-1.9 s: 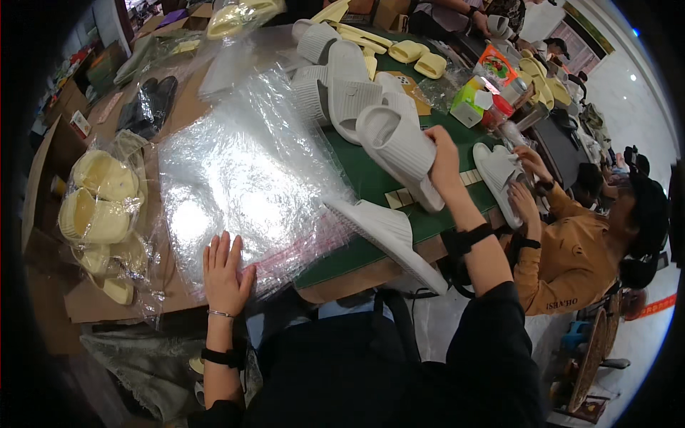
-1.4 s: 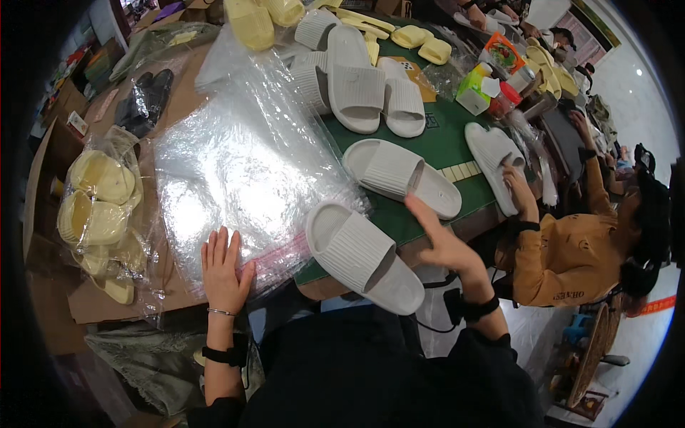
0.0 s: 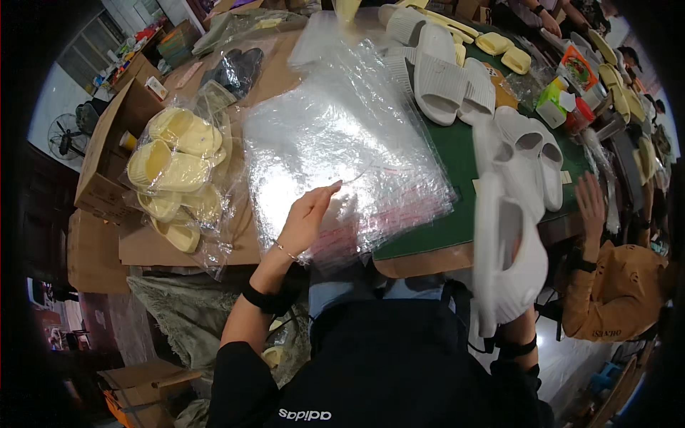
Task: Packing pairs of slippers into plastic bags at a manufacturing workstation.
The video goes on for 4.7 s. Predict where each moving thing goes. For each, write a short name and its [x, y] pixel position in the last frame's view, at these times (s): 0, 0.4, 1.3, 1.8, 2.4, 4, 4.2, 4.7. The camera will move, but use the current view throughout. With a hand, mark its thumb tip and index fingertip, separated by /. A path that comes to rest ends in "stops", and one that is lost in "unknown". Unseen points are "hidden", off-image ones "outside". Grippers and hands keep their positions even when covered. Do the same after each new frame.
pair of gray slippers: [508, 235] [506, 243] [452, 241] [433, 225] [384, 202] [153, 92] [178, 134] [169, 142]
clear plastic bag: [345, 171] [334, 165] [337, 169] [351, 175] [350, 187] [149, 104] [178, 144] [173, 151]
left hand: [328, 193]/[337, 188] [359, 193]/[367, 168] [362, 169]/[365, 146] [391, 220]/[402, 177] [402, 238]/[420, 196] [192, 152]/[201, 142] [159, 168]/[168, 162] [149, 224]/[134, 223]
right hand: [530, 228]/[512, 202] [500, 204]/[479, 185] [459, 261]/[468, 242] [442, 250]/[433, 227] [392, 250]/[384, 223] [220, 167]/[197, 115] [323, 234]/[307, 200] [528, 168]/[534, 155]

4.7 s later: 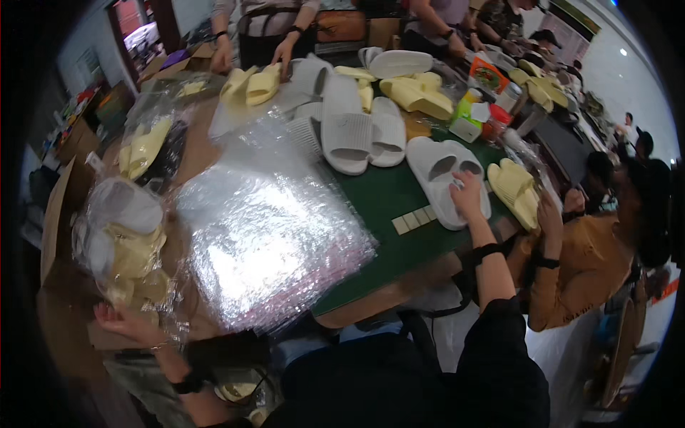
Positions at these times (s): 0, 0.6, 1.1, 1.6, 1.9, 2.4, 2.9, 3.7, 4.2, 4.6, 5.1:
pair of gray slippers: [445, 179] [427, 233] [425, 246] [429, 254] [382, 284] [370, 284] [324, 262] [241, 210] [61, 201] [87, 209] [90, 213]
clear plastic bag: [273, 235] [273, 235] [273, 238] [278, 236] [275, 237] [285, 243] [308, 250] [264, 221] [65, 201] [90, 220] [89, 211]
left hand: [112, 304]/[99, 304] [271, 293]/[265, 271] [274, 277]/[270, 262] [298, 244]/[302, 244] [307, 241]/[308, 240] [321, 274]/[322, 243] [372, 305]/[376, 270] [307, 306]/[283, 278] [82, 235]/[84, 226] [94, 254]/[105, 242] [277, 293]/[259, 268]
right hand: [452, 188]/[456, 173] [431, 246]/[434, 231] [428, 256]/[434, 248] [450, 274]/[445, 254] [413, 300]/[400, 292] [394, 300]/[388, 297] [351, 292]/[342, 271] [277, 232]/[264, 198] [194, 282]/[157, 263] [334, 221]/[326, 202] [365, 132]/[384, 109]

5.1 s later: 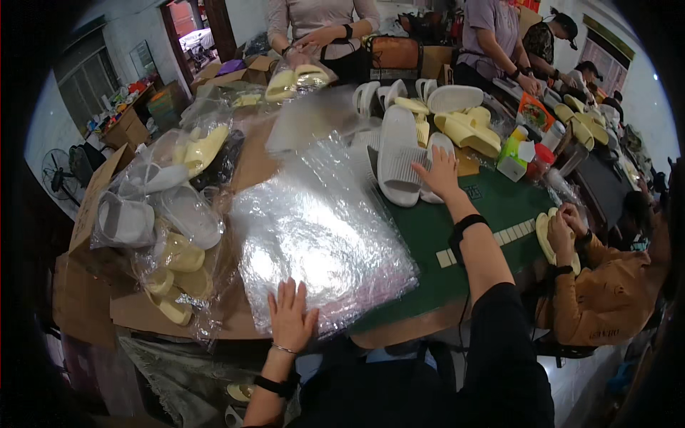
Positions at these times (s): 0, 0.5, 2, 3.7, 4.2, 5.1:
pair of gray slippers: [412, 158] [417, 163] [461, 288] [352, 255] [358, 259] [339, 225]
clear plastic bag: [321, 246] [321, 246] [323, 253] [348, 266] [363, 264] [349, 224]
left hand: [315, 310]/[301, 284] [319, 313]/[303, 289] [331, 302]/[326, 275] [352, 324]/[335, 293] [341, 306]/[333, 290] [364, 249]/[357, 246]
right hand: [415, 165]/[435, 144] [410, 174]/[426, 157] [470, 298]/[486, 271] [345, 262]/[355, 238] [381, 294]/[386, 273] [404, 285]/[407, 270]

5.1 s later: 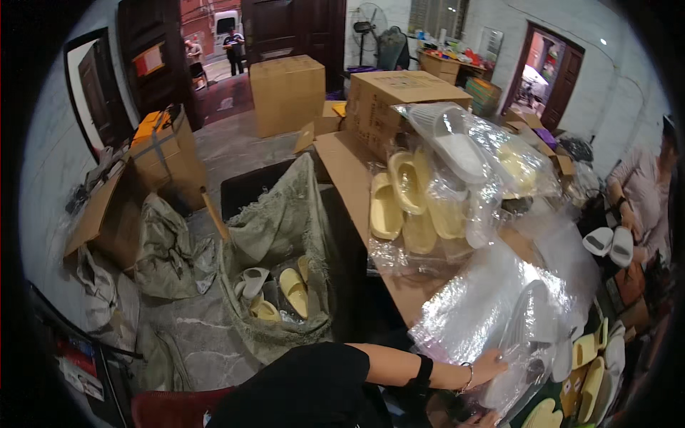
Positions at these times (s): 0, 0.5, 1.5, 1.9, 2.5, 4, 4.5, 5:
pair of gray slippers: [527, 342] [533, 331] [423, 136] [415, 139] stops
pair of yellow slippers: [544, 415] [544, 415] [544, 415] [544, 415] outside outside [524, 413] [484, 407]
clear plastic bag: [524, 348] [530, 335] [423, 129] [415, 136] stops
clear plastic bag: [471, 310] [471, 310] [471, 310] [471, 310] [471, 310] [471, 310] [502, 327] [500, 324]
left hand: [508, 369]/[502, 360] [510, 375]/[516, 357] [490, 149]/[471, 146] [513, 260]/[516, 224] [434, 362]/[456, 342] [427, 365]/[454, 352] [459, 359]/[468, 351] [499, 378]/[510, 369]
right hand: [481, 411]/[492, 406] [494, 413]/[497, 412] [489, 411]/[494, 410] [481, 417]/[484, 416] outside outside [488, 376]/[497, 366] [478, 374]/[490, 362]

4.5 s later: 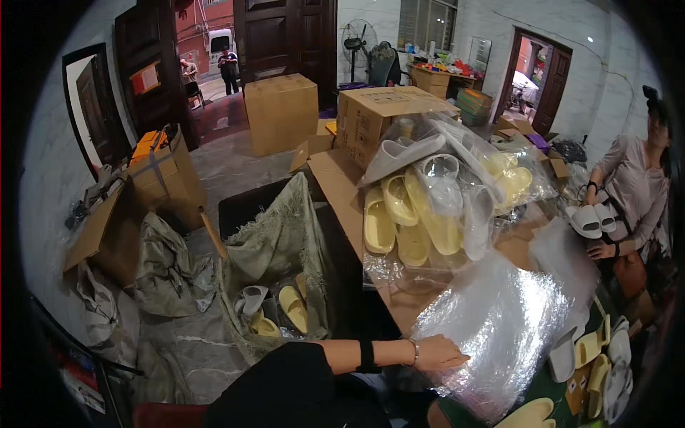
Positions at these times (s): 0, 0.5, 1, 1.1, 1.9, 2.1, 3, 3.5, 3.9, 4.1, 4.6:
pair of yellow slippers: [527, 416] [485, 413] [485, 421] [486, 425] [490, 406] [497, 377] [547, 288] [469, 145] [470, 145] [475, 153] [475, 153]
clear plastic bag: [492, 332] [490, 330] [487, 342] [486, 343] [500, 386] [500, 384] [543, 306] [473, 155] [464, 146] [474, 155] [474, 155]
left hand: [457, 367]/[466, 359] [499, 383]/[510, 374] [484, 407]/[498, 397] [479, 408]/[495, 397] outside outside [496, 367]/[504, 336] [480, 159]/[482, 161] [442, 179]/[446, 163] [457, 295]/[470, 270] [437, 370]/[459, 351]
right hand: [489, 383]/[497, 372] [478, 381]/[489, 369] [473, 381]/[487, 367] [473, 401]/[489, 388] [465, 420]/[481, 414] [492, 384]/[502, 383] [546, 309]/[553, 301] [490, 338]/[509, 312] [491, 411]/[504, 405] [482, 424]/[496, 420] [557, 365]/[576, 358]

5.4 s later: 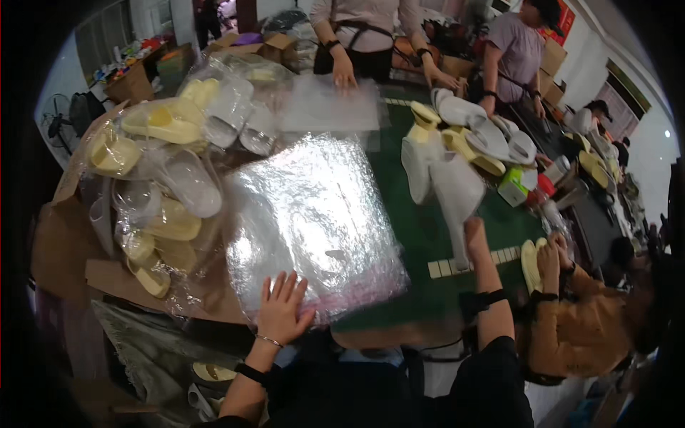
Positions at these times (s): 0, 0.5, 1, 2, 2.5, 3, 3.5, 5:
pair of gray slippers: [444, 187] [500, 216] [429, 245] [427, 235] [441, 280] [441, 282] [440, 278] [410, 325]
clear plastic bag: [316, 235] [316, 235] [316, 235] [316, 235] [316, 235] [315, 247] [313, 250] [320, 252]
right hand: [463, 213]/[456, 219] [514, 227]/[507, 241] [438, 253]/[452, 253] [438, 236]/[437, 228] [452, 283]/[460, 278] [448, 287]/[459, 275] [448, 279]/[453, 273] [422, 337]/[427, 314]

